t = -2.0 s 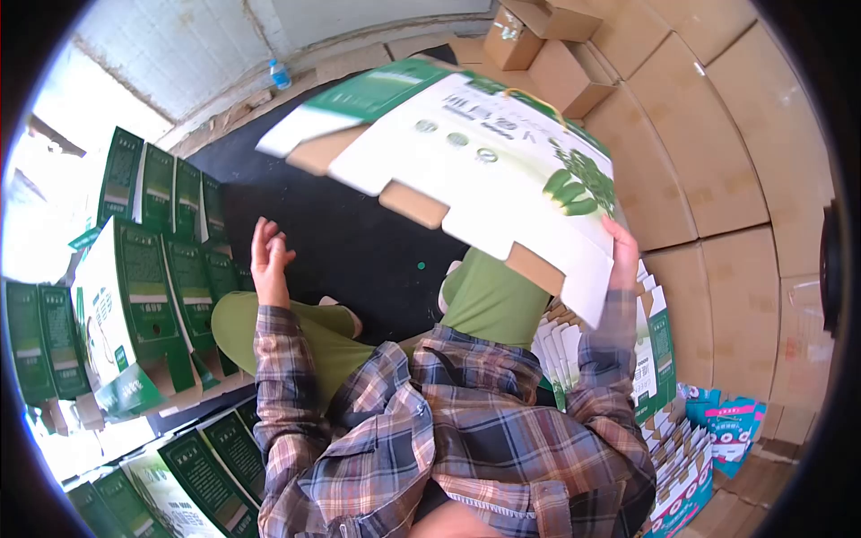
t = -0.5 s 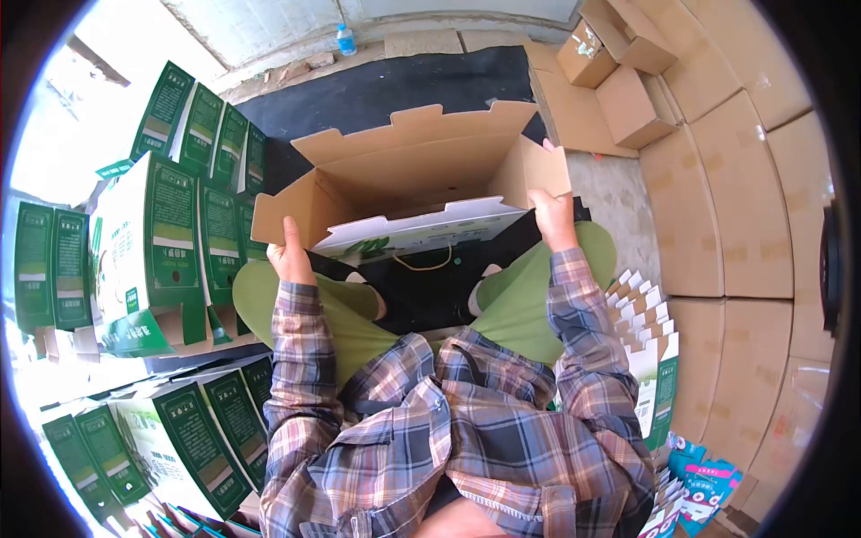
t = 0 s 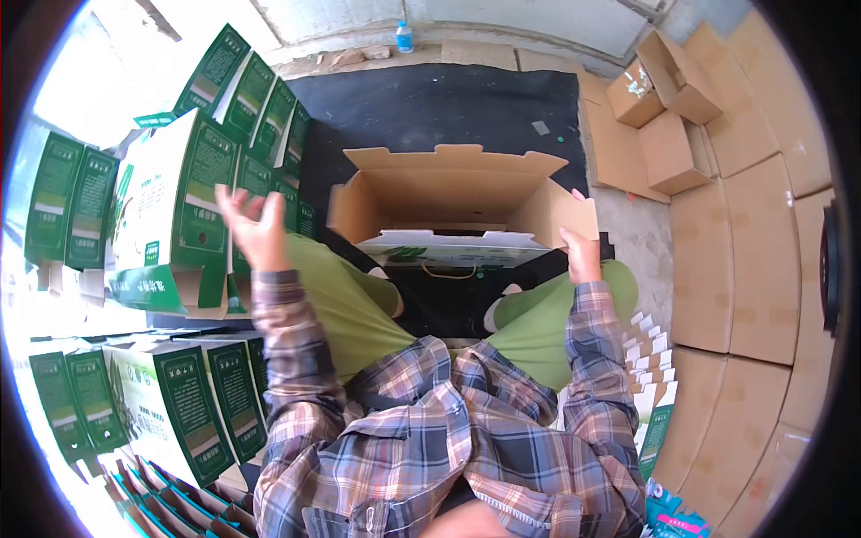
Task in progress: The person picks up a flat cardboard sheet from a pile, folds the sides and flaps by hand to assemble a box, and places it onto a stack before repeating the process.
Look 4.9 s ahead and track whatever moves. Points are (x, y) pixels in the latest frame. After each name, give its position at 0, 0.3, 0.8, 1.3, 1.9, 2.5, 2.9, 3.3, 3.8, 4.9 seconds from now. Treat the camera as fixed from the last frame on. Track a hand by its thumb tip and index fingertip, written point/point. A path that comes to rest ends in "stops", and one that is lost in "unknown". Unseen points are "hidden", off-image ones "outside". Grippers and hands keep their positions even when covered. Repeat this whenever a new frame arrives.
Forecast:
green and white radish gift box: (455, 204) (458, 207) (460, 211) (452, 222) (443, 220) (449, 220) (449, 221) (452, 235) (464, 182) (456, 213)
left hand: (268, 194)/(224, 185) (99, 240)/(92, 229) (386, 180)/(387, 139) (377, 236)/(391, 213) (338, 229)/(308, 202) (417, 242)/(412, 209) (423, 255)/(413, 221) (346, 184)/(350, 184) (334, 186)/(356, 189) (393, 224)/(389, 200)
right hand: (563, 229)/(573, 191) (563, 229)/(573, 191) (565, 231)/(574, 192) (548, 231)/(566, 190) (529, 226)/(526, 215) (504, 248)/(509, 210) (505, 252)/(509, 219) (554, 205)/(543, 213) (582, 194)/(567, 199) (547, 191)/(534, 197)

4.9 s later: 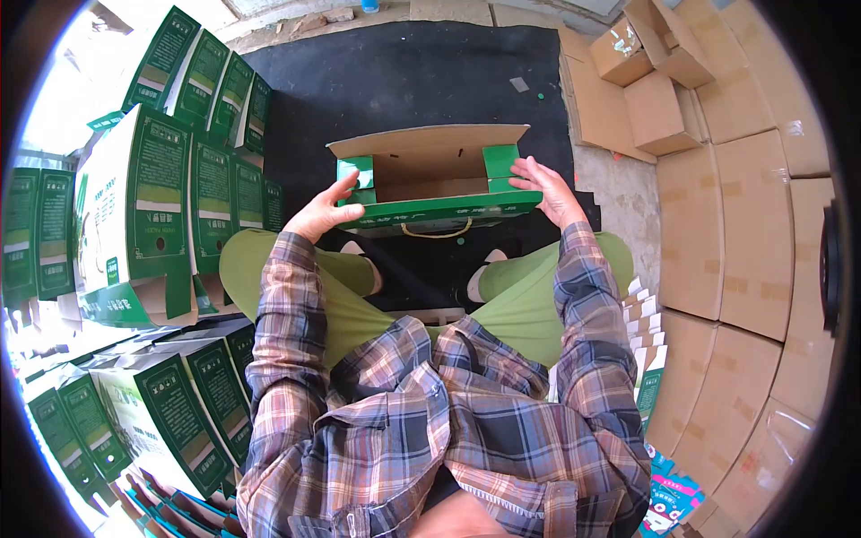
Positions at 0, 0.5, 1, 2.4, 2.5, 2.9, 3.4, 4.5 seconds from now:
green and white radish gift box: (430, 182) (431, 182) (431, 183) (335, 11) (246, 11) (71, 183) (87, 210) (84, 202)
left hand: (361, 200)/(356, 171) (363, 190)/(367, 173) (391, 224)/(391, 176) (244, 128)/(223, 101) (113, 156)/(129, 127) (34, 281)/(37, 258) (40, 283)/(48, 261) (386, 246)/(391, 227)
right hand: (531, 153)/(516, 159) (496, 218)/(496, 170) (498, 210)/(491, 171) (597, 178)/(599, 161) (594, 175)/(596, 160) (592, 174)/(591, 159) (594, 175)/(592, 161) (562, 375)/(553, 372)

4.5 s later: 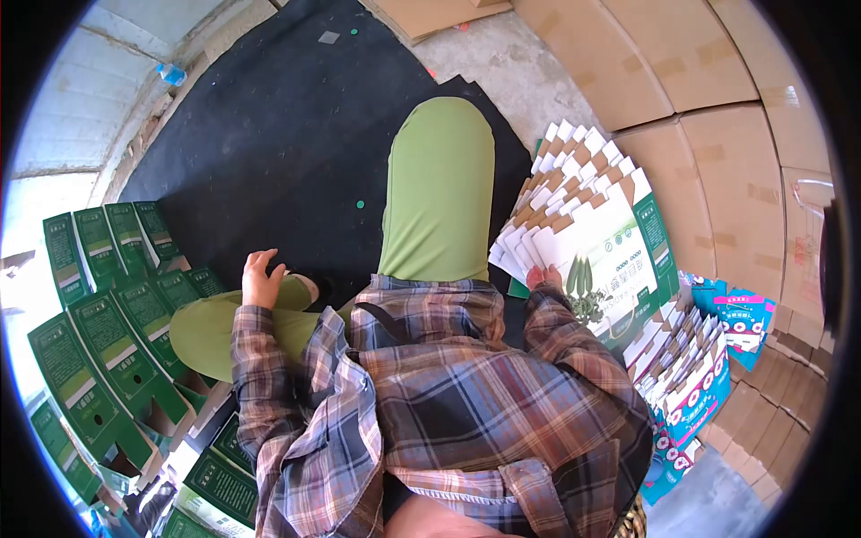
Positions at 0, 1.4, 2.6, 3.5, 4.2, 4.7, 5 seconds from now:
green and white radish gift box: (605, 258) (293, 114) (240, 200) (246, 185) (239, 206) stops
left hand: (280, 263)/(273, 246) (192, 248)/(167, 238) (191, 266)/(183, 255) (161, 256)/(120, 239) (216, 262)/(209, 240) (178, 303)/(146, 298) (210, 249)/(179, 234)
right hand: (553, 260)/(543, 263) (470, 82)/(436, 82) (308, 102)/(325, 39) (343, 110)/(335, 67) (310, 133)/(310, 90) (308, 138)/(310, 124) (306, 130)/(304, 115)

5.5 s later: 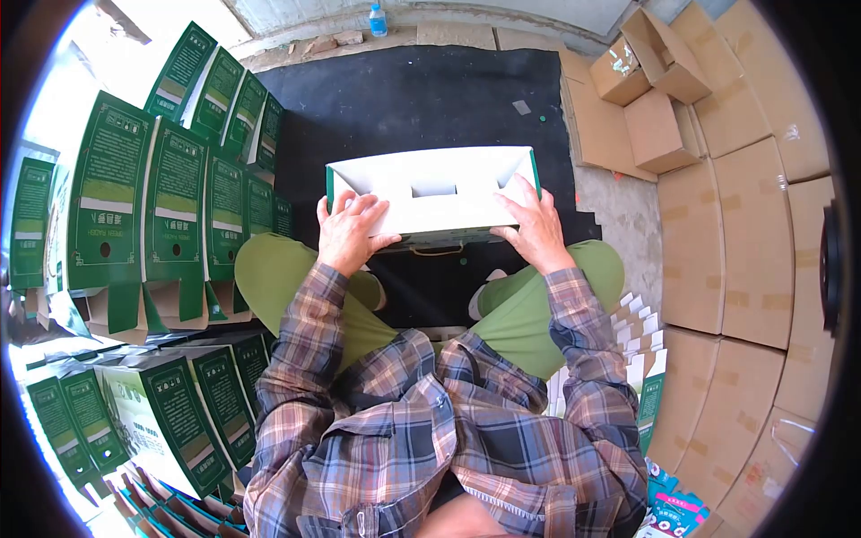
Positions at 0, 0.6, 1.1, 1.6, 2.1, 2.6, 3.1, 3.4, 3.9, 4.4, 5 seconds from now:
green and white radish gift box: (433, 198) (432, 217) (443, 160) (431, 199) (429, 184) (433, 189) (428, 185) stops
left hand: (398, 234)/(382, 199) (315, 182)/(328, 181) (301, 182)/(322, 173) (336, 199)/(345, 201) (341, 183)/(339, 176) (369, 217)/(355, 172) (369, 203)/(357, 174) (365, 192)/(363, 173) (389, 214)/(385, 174) (383, 225)/(384, 181) (396, 225)/(397, 177)
right hand: (501, 229)/(499, 190) (540, 180)/(528, 186) (567, 169)/(549, 172) (526, 211)/(520, 206) (528, 175)/(526, 184) (510, 194)/(512, 180) (509, 162)/(504, 166) (509, 155)/(505, 160) (488, 221)/(482, 175) (487, 222)/(478, 180) (480, 221)/(475, 168)

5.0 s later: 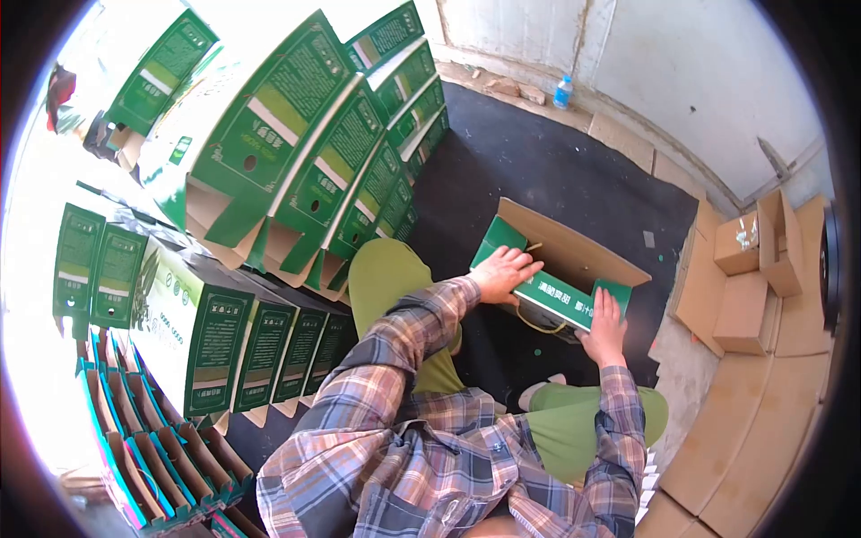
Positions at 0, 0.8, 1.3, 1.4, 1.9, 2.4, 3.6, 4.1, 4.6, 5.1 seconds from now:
green and white radish gift box: (554, 276) (558, 225) (141, 261) (101, 294) (144, 322) (151, 322) (163, 364) stops
green and white radish gift box: hidden hidden hidden hidden hidden hidden outside outside (614, 537) (695, 371)
left hand: (517, 299)/(541, 260) (533, 276)/(511, 219) (48, 353)/(54, 310) (54, 380)/(56, 344) (124, 365)/(115, 356) (110, 369)/(104, 372) (498, 330)/(509, 320) (495, 331)/(507, 322) (498, 332)/(510, 321) (503, 292)/(512, 274)
right hand: (581, 331)/(602, 286) (642, 333)/(651, 317) (638, 327)/(644, 312) (638, 327)/(644, 312) (637, 323)/(644, 309) (635, 325)/(642, 312) (546, 506)/(539, 504) (550, 515)/(546, 509) (623, 523)/(622, 516) (693, 455)/(693, 434)

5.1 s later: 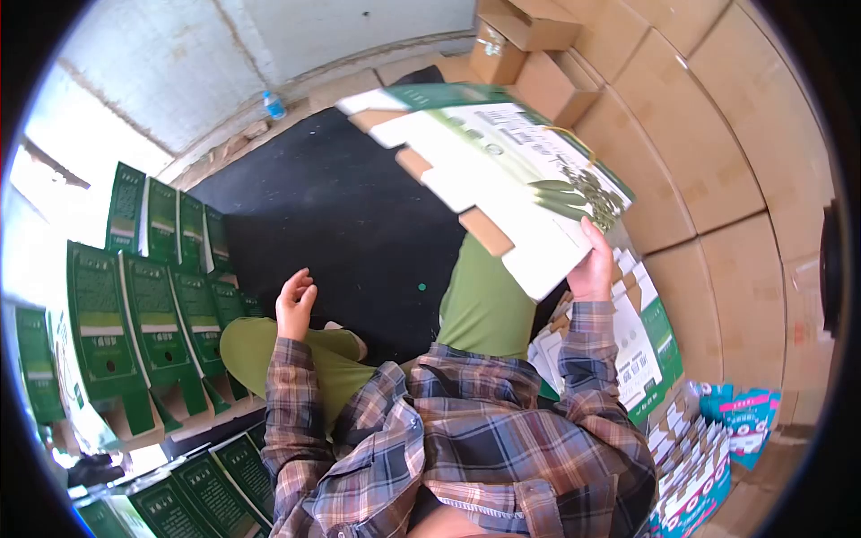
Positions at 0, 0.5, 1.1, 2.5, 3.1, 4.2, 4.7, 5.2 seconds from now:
green and white radish gift box: (498, 168) (373, 244) (353, 241) (355, 238) (356, 247) (352, 243) (353, 245) (362, 244)
left hand: (313, 286)/(306, 268) (229, 281)/(231, 275) (269, 280)/(259, 271) (257, 259)/(238, 222) (295, 283)/(301, 269) (316, 274)/(307, 256) (335, 281)/(318, 266) (261, 264)/(265, 262)
right hand: (587, 216)/(566, 204) (490, 168)/(476, 180) (419, 190)/(466, 143) (462, 203)/(455, 165) (461, 206)/(457, 172) (410, 249)/(396, 210) (413, 255)/(402, 224) (445, 173)/(442, 176)

